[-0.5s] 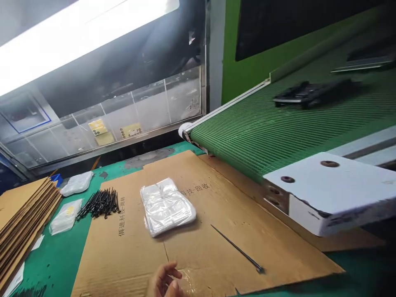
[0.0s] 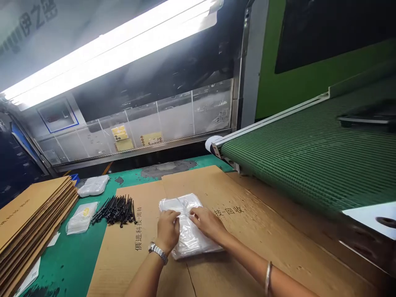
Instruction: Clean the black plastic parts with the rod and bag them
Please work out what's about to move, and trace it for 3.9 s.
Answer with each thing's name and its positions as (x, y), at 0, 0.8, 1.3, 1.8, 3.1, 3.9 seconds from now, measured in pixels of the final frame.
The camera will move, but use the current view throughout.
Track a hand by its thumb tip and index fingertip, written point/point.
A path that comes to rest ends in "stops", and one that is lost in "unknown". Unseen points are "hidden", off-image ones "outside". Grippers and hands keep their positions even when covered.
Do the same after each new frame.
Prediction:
left hand: (177, 221)/(183, 215) (186, 208)/(185, 216) (190, 216)/(187, 220) (188, 213)/(185, 219) unknown
right hand: (189, 215)/(190, 217) (186, 214)/(191, 218) (183, 210)/(190, 217) (187, 206)/(197, 210) (178, 199)/(178, 209) (186, 211)/(190, 214)

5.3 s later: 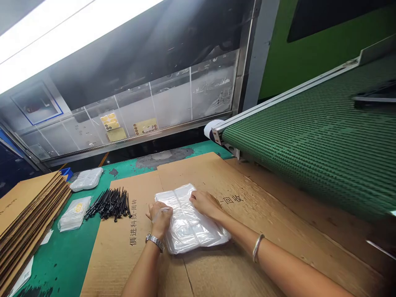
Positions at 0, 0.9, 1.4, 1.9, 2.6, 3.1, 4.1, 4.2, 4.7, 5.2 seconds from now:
thin clear plastic tie strip: (181, 206) (181, 206) (182, 194) (179, 204) (181, 207) (177, 205) (176, 201) (175, 201) (178, 204) hidden
left hand: (170, 209)/(172, 212) (178, 210)/(176, 212) (182, 203)/(179, 205) (183, 205)/(180, 209) (181, 200)/(179, 205) (181, 203)/(178, 205) (171, 204)/(176, 205) (170, 203)/(175, 205) (174, 205)/(176, 210) (171, 213)/(174, 204)
right hand: (189, 200)/(192, 200) (186, 203)/(189, 201) (188, 203)/(192, 202) (171, 195)/(175, 198) (179, 208)/(183, 209) (175, 206)/(178, 206) (175, 202)/(176, 199) (175, 203)/(176, 201) (178, 202)/(180, 201) (184, 194)/(185, 192)

